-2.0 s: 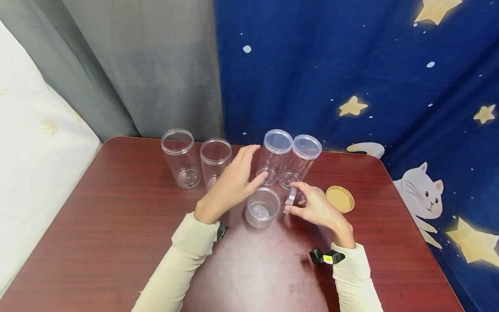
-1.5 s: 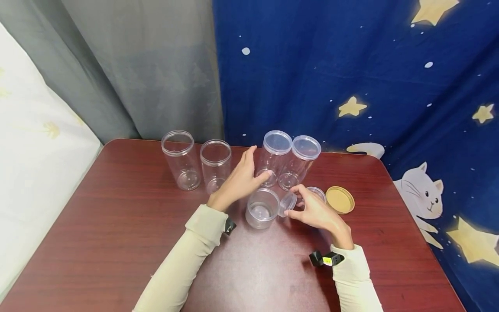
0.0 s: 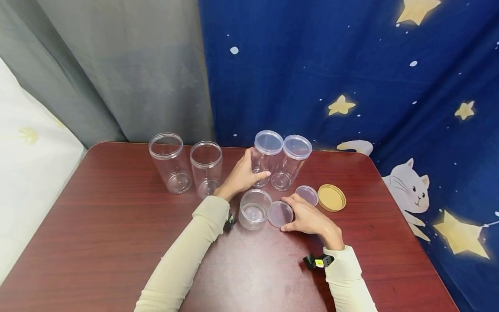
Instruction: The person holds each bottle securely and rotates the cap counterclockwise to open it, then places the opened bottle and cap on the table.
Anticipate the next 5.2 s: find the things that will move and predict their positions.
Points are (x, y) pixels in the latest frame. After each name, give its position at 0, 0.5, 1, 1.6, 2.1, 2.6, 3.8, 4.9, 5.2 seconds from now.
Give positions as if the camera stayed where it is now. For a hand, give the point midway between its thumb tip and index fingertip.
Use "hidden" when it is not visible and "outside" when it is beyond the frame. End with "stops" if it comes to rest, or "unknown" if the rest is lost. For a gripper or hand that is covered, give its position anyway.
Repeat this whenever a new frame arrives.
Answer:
tall clear plastic jar: (264, 161) (262, 157) (252, 152) (244, 162) (252, 172) (256, 180) (247, 192) (244, 196) (243, 199)
wide clear plastic screw lid: (268, 141) (268, 138) (258, 129) (250, 139) (265, 154) (274, 164) (263, 184) (261, 192) (261, 196)
left hand: (257, 160) (255, 157) (246, 151) (240, 162) (246, 174) (248, 183) (241, 193) (239, 199) (239, 201)
right hand: (277, 215) (277, 216) (277, 216) (277, 209) (280, 184) (278, 173) (254, 181) (251, 193) (251, 197)

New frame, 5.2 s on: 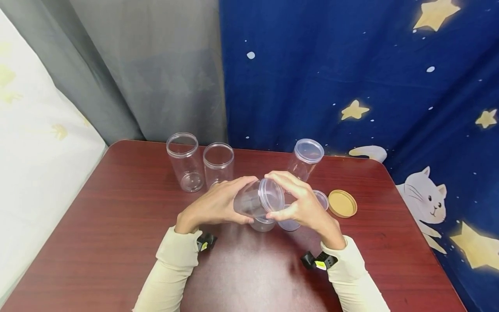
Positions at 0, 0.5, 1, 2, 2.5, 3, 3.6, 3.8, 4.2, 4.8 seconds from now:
wide clear plastic screw lid: (272, 197) (272, 186) (274, 183) (273, 190) stops
right hand: (262, 198) (262, 188) (262, 177) (259, 187) (258, 188) (261, 191) (265, 187) stops

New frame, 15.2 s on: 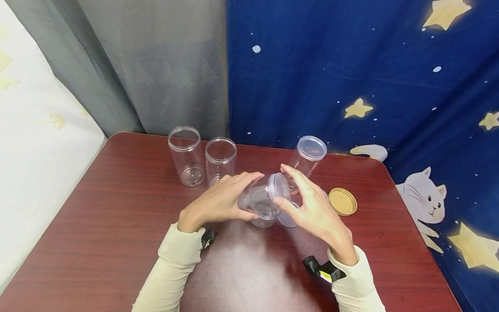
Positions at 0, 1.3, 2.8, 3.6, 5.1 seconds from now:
tall clear plastic jar: (260, 195) (260, 195) (256, 193) (250, 191) (240, 192)
wide clear plastic screw lid: (280, 190) (279, 190) (282, 189) (286, 189) (299, 191)
left hand: (256, 197) (255, 202) (253, 196) (248, 193) (237, 190)
right hand: (273, 183) (268, 187) (271, 187) (276, 185) (288, 189)

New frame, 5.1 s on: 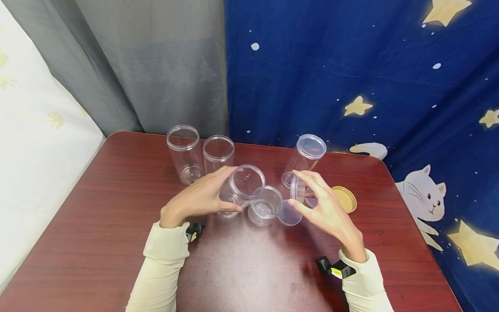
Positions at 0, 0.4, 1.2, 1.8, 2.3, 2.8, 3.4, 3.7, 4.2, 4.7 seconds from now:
wide clear plastic screw lid: (298, 190) (300, 191) (305, 195) (308, 202) (309, 205) (311, 205) stops
left hand: (236, 189) (234, 188) (231, 189) (229, 188) (227, 184) (227, 180) (241, 172) (265, 163) (284, 151) (289, 149)
right hand: (287, 188) (290, 189) (294, 195) (297, 201) (298, 204) (300, 205) (303, 205) stops

